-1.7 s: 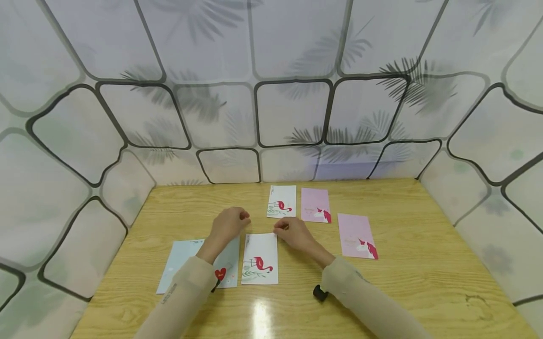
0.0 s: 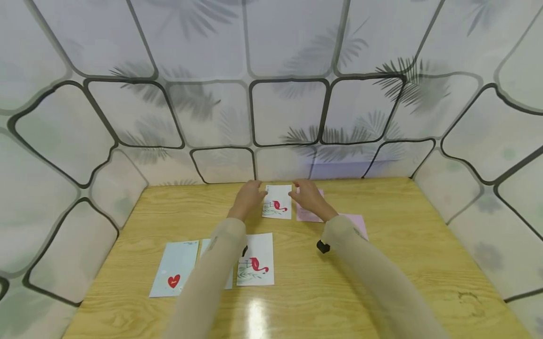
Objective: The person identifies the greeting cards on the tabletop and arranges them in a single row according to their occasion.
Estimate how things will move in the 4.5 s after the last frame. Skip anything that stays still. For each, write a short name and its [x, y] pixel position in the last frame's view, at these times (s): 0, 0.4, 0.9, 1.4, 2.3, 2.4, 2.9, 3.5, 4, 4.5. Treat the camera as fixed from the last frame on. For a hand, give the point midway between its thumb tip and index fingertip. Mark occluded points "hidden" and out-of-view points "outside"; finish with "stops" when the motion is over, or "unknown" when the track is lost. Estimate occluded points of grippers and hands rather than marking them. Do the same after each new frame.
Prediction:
white flamingo greeting card: [277, 202] [277, 201] [277, 202] [278, 201] [278, 201] [279, 200] [287, 204] [296, 219] [299, 235] [300, 248]
left hand: [264, 188] [265, 196] [270, 196] [270, 191] [268, 181] [269, 179] [277, 177] [284, 192] [285, 208] [286, 220]
right hand: [292, 190] [288, 193] [286, 192] [284, 189] [289, 183] [291, 181] [302, 181] [311, 195] [311, 210] [312, 223]

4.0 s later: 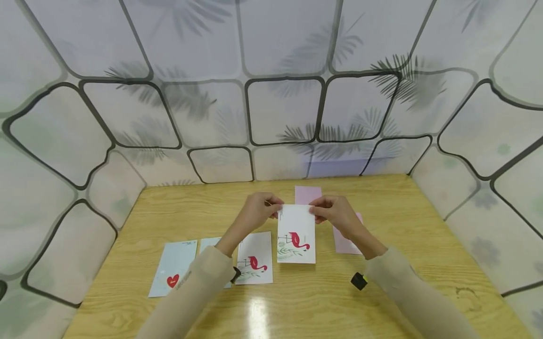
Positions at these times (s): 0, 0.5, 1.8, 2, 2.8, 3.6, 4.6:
white flamingo greeting card: [296, 234] [298, 246] [294, 252] stops
left hand: [282, 207] [284, 219] [280, 227] [280, 227] [279, 229] [280, 231] [291, 215]
right hand: [309, 208] [309, 221] [304, 228] [304, 228] [302, 230] [301, 232] [319, 218]

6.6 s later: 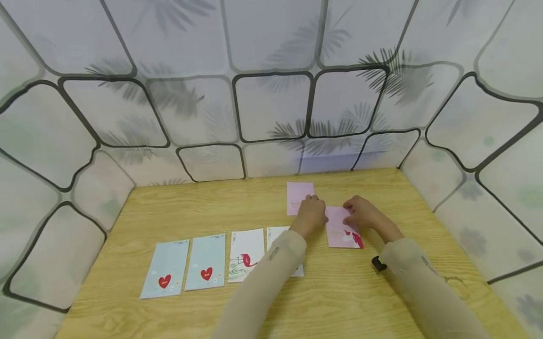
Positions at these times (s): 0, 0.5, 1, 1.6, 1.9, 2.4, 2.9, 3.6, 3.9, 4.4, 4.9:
pink unicorn greeting card: [344, 227] [343, 227] [342, 228] [343, 226] [344, 224] [333, 231] [328, 247] [326, 250] stops
left hand: [324, 215] [324, 214] [326, 209] [331, 202] [332, 199] [318, 203] [311, 221] [309, 225] stops
right hand: [344, 214] [343, 213] [344, 213] [352, 205] [353, 200] [344, 205] [336, 219] [332, 223] stops

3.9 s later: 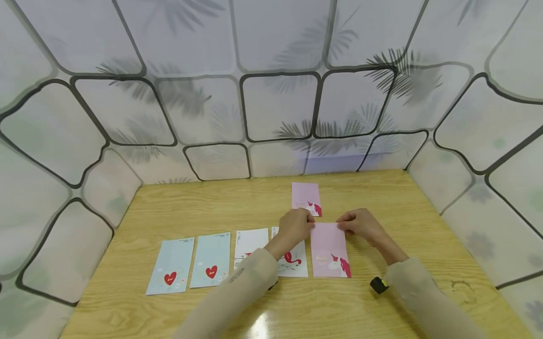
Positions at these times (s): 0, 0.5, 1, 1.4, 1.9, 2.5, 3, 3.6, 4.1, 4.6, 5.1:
left hand: [313, 225] [313, 226] [312, 227] [312, 227] [312, 228] [309, 219] [294, 194] [290, 182] [292, 189] [296, 188] [294, 183]
right hand: [336, 224] [336, 226] [335, 227] [335, 229] [335, 230] [335, 222] [334, 202] [322, 187] [315, 188] [311, 191] [314, 185]

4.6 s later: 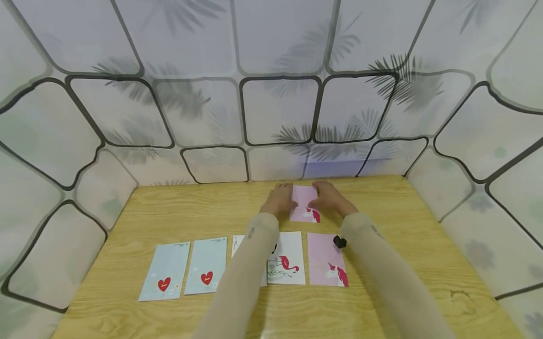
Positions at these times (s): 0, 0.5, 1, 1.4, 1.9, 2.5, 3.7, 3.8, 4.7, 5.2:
pink unicorn greeting card: [305, 203] [305, 205] [307, 192] [315, 192] [325, 212] [340, 226] [370, 254] [371, 256] [370, 262] [369, 262]
left hand: [294, 193] [292, 187] [298, 172] [304, 168] [314, 184] [326, 197] [351, 224] [353, 226] [351, 233] [349, 233]
right hand: [310, 195] [313, 190] [321, 175] [330, 171] [341, 186] [352, 198] [376, 225] [377, 227] [376, 234] [373, 236]

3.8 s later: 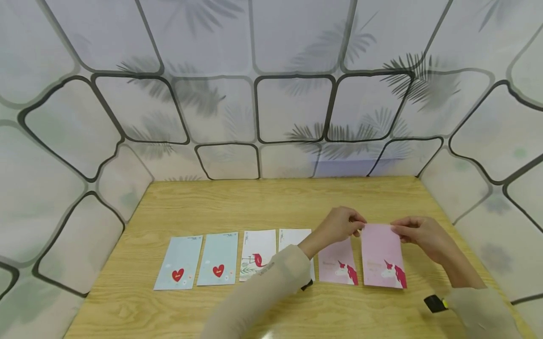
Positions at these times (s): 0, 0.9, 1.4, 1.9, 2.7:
left hand: [364, 224] [362, 232] [359, 232] [356, 234] unknown
right hand: [389, 226] [387, 234] [384, 236] [382, 237] unknown

